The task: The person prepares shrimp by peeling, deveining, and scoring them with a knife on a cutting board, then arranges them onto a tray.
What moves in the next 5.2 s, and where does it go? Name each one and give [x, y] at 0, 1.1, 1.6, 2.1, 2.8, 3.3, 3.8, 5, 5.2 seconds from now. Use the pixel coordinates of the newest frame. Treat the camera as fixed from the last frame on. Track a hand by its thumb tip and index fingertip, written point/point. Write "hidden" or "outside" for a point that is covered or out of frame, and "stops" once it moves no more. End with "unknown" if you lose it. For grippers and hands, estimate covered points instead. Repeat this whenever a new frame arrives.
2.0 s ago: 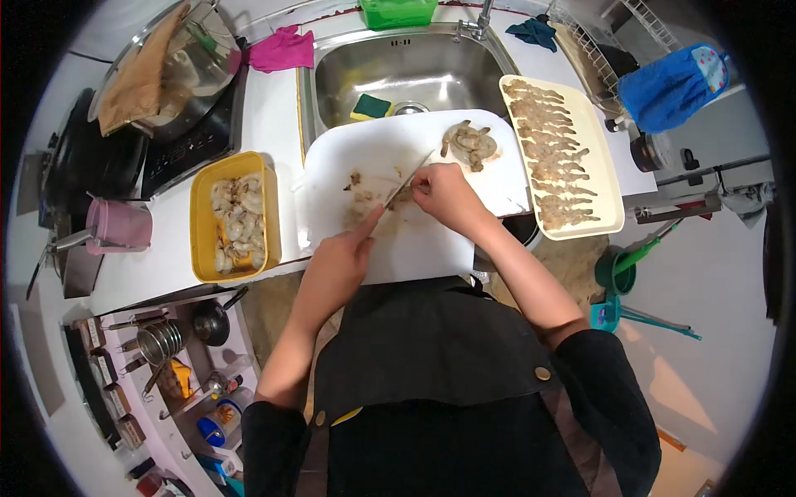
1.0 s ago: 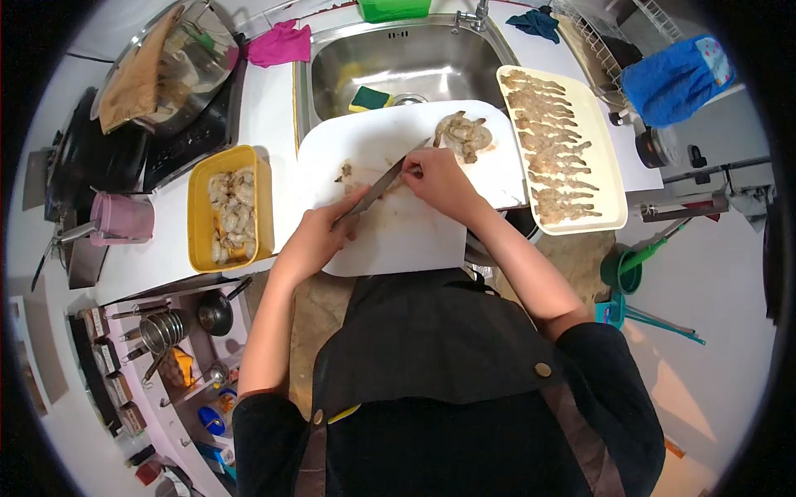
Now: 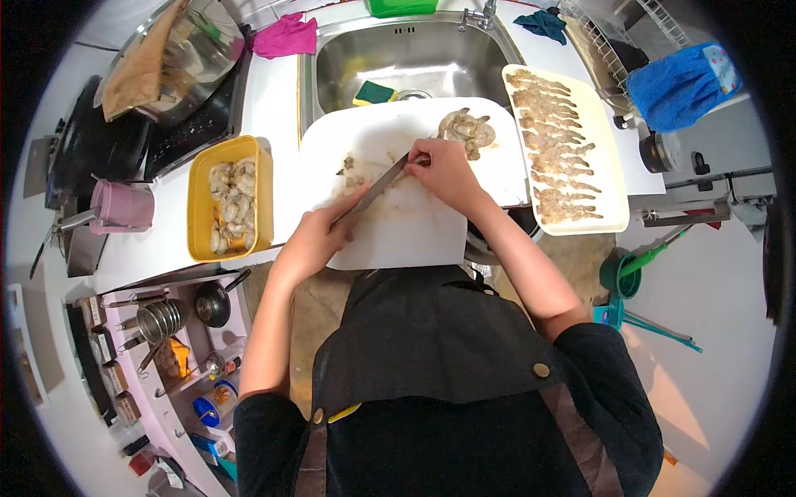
steel kitchen knife: [372, 193] [334, 155] stops
raw peeled shrimp: [399, 175] [396, 187] [412, 193] [407, 187] [384, 193] [382, 191] [399, 192] stops
left hand: [353, 222]/[364, 189] [374, 183]/[382, 163] [402, 200]/[404, 190] [397, 193]/[399, 193] [375, 189]/[380, 184] [367, 191]/[373, 182] [360, 197]/[360, 192] [344, 191]/[348, 184] [341, 191]/[347, 185]
right hand: [409, 168]/[413, 160] [420, 185]/[415, 183] [429, 192]/[425, 185] [415, 195]/[415, 192] [391, 194]/[390, 187] [388, 190]/[389, 187] [377, 196]/[373, 193] [359, 192]/[357, 189] [356, 194]/[354, 190]

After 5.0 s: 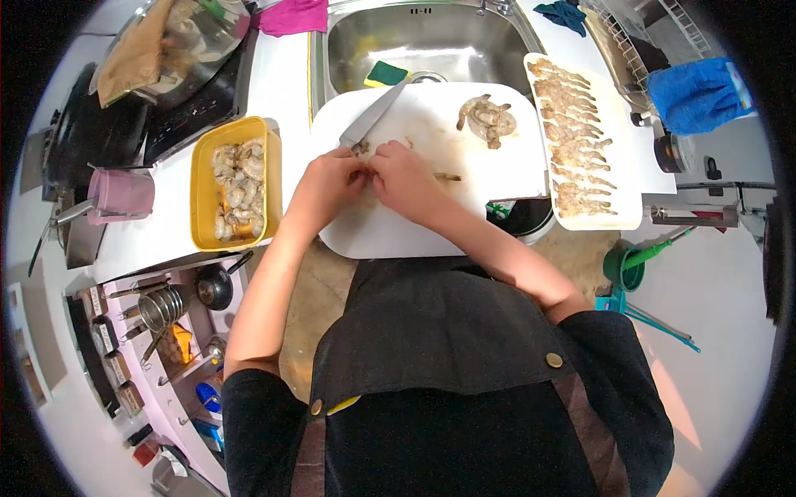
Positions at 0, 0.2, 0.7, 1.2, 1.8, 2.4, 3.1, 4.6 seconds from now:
raw peeled shrimp: [413, 178] [413, 179] [412, 178] [404, 179] [413, 176] [400, 174] [427, 180] [330, 157]
left hand: [360, 176]/[364, 169] [357, 176]/[363, 170] [353, 178]/[356, 169] [395, 174]/[398, 169] [404, 174]/[409, 168] [391, 172]/[395, 163] [417, 174]/[421, 169] [308, 137]/[328, 135]
right hand: [375, 177]/[374, 174] [372, 179]/[371, 175] [371, 179]/[366, 171] [410, 180]/[408, 176] [421, 179]/[421, 174] [411, 174]/[407, 172] [437, 181]/[436, 173] [327, 155]/[327, 146]

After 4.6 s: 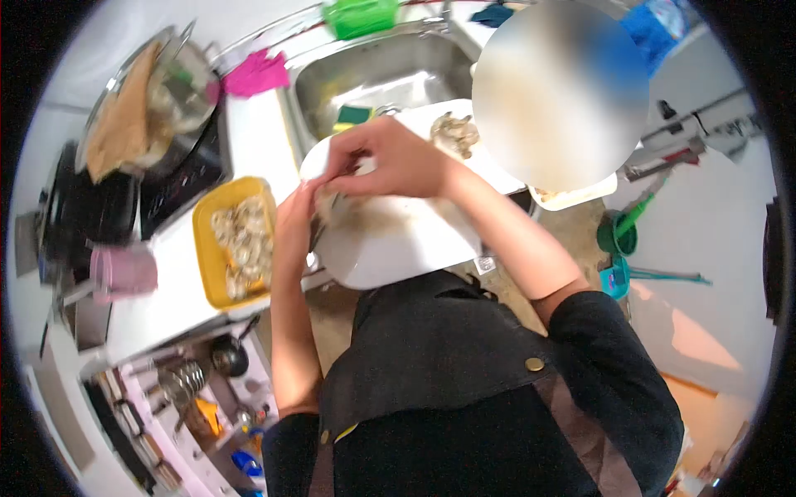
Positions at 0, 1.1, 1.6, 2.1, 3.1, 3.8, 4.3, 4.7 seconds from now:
steel kitchen knife: [334, 179] [334, 179] [334, 179] [334, 179] [335, 179] [352, 196] [380, 213] [359, 214]
raw peeled shrimp: [330, 196] [560, 164] [552, 161] stops
raw peeled shrimp: hidden hidden hidden hidden hidden [439, 143] [400, 196] [398, 208]
left hand: [304, 184]/[319, 180] [542, 164]/[534, 161] [548, 168]/[551, 161] [536, 161]/[536, 157] [327, 220]/[320, 189] [348, 241]/[336, 218] [380, 254]/[369, 218] [365, 254]/[350, 219]
right hand: [333, 190]/[330, 183] [583, 164]/[582, 163] [561, 166]/[559, 161] [574, 159]/[571, 155] [477, 129]/[475, 122] [440, 150]/[432, 137] [414, 190]/[412, 189] [401, 199]/[386, 194]

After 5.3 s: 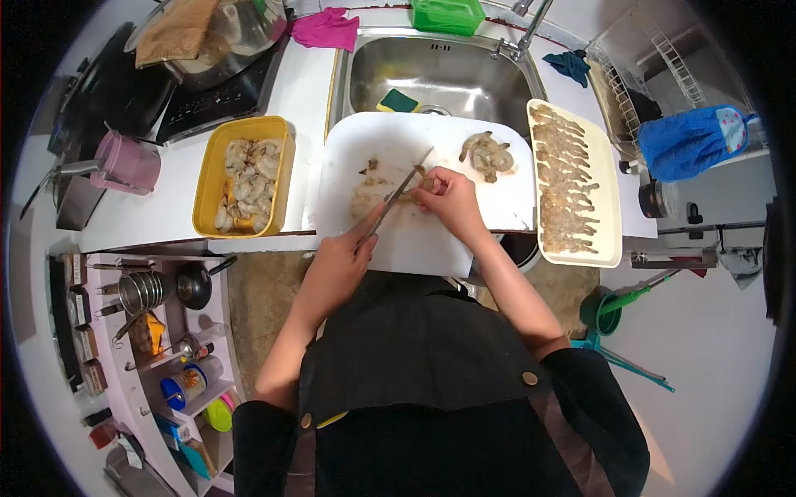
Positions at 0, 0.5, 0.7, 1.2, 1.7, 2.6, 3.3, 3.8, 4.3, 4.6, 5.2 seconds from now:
steel kitchen knife: [387, 206] [381, 212] [366, 230] [387, 201] [358, 222] [341, 165] [358, 159] stops
raw peeled shrimp: [419, 188] [415, 191] [413, 191] [417, 189] [413, 190] [388, 184] [431, 209] [429, 207] [429, 202] [406, 201] [415, 201]
left hand: [372, 242]/[378, 209] [357, 244]/[368, 213] [346, 262]/[356, 230] [363, 228]/[379, 199] [330, 255]/[344, 226] [334, 198]/[349, 169] [416, 212]/[422, 205] [419, 204]/[419, 205] [416, 202]/[419, 202] [395, 196]/[400, 196] [389, 197]/[394, 196]
right hand: [414, 194]/[422, 191] [413, 198]/[419, 191] [413, 196]/[419, 189] [414, 196]/[417, 184] [416, 196]/[419, 184] [397, 175]/[399, 169] [436, 214]/[435, 207] [430, 214]/[436, 208] [433, 212]/[434, 204] [414, 207]/[416, 203] [408, 204]/[401, 196]

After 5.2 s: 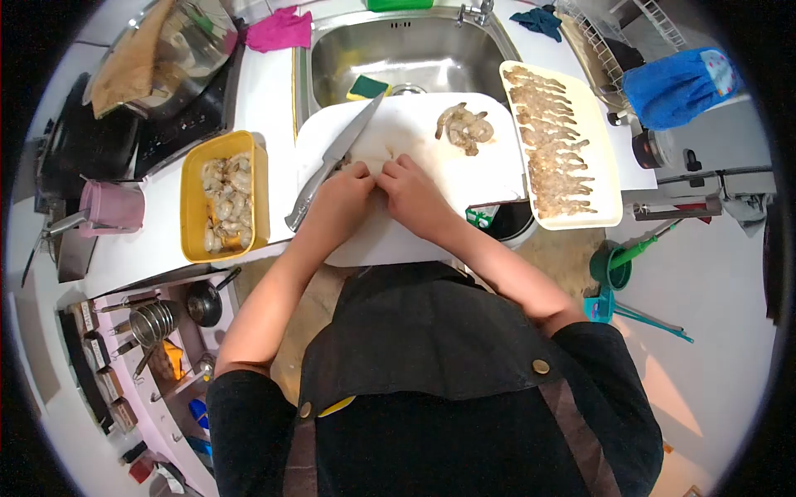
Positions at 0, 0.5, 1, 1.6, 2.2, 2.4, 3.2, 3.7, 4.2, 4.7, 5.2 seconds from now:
raw peeled shrimp: [393, 187] [399, 186] [395, 190] [391, 188] [383, 190] [386, 189] [397, 186] [402, 186] [378, 179] [386, 133] [577, 128]
left hand: [367, 190]/[373, 187] [360, 191]/[364, 183] [350, 195]/[352, 189] [334, 194]/[335, 192] [375, 186]/[378, 186] [380, 185]/[381, 185] [368, 185]/[369, 180] [367, 182]/[369, 179] [352, 174]/[356, 165] [355, 146]/[374, 152] [535, 122]/[520, 127]
right hand: [388, 194]/[380, 186] [375, 192]/[367, 187] [364, 194]/[359, 191] [343, 200]/[344, 197] [391, 190]/[392, 187] [393, 186]/[395, 184] [425, 196]/[426, 189] [430, 197]/[429, 192] [405, 183]/[404, 177] [411, 126]/[407, 118] [574, 138]/[573, 137]

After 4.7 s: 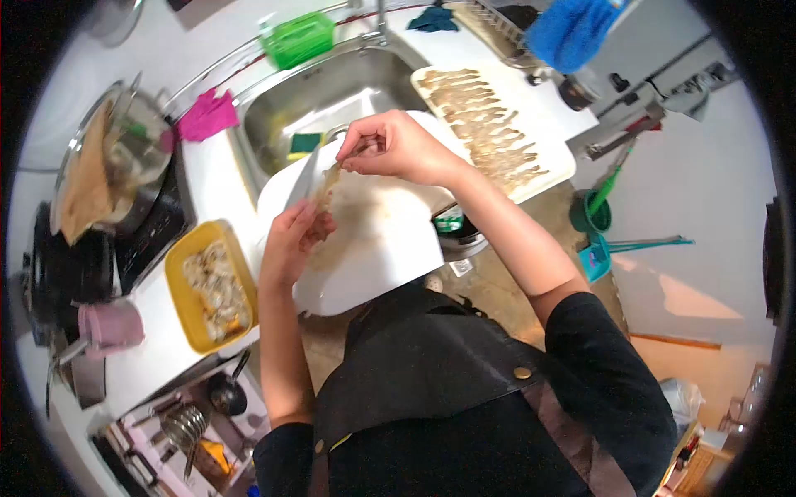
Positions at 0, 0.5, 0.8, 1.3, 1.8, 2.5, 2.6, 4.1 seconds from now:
steel kitchen knife: [292, 204] [292, 204] [292, 204] [292, 204] [292, 204] [292, 204] [292, 204] [320, 227]
raw peeled shrimp: [328, 184] [485, 111] [492, 109] [487, 112] [486, 110] [484, 109] [485, 107] [468, 114]
left hand: [309, 203]/[328, 201] [459, 117]/[448, 127] [466, 118]/[457, 121] [459, 122]/[451, 122] [474, 114]/[475, 110] [458, 114]/[461, 112] [459, 116]/[462, 115] [317, 263]/[307, 235]
right hand: [349, 168]/[343, 162] [499, 116]/[498, 114] [507, 111]/[502, 108] [504, 112]/[499, 108] [484, 112]/[484, 111] [490, 108]/[487, 105] [492, 105]/[489, 101] [355, 202]/[371, 197]

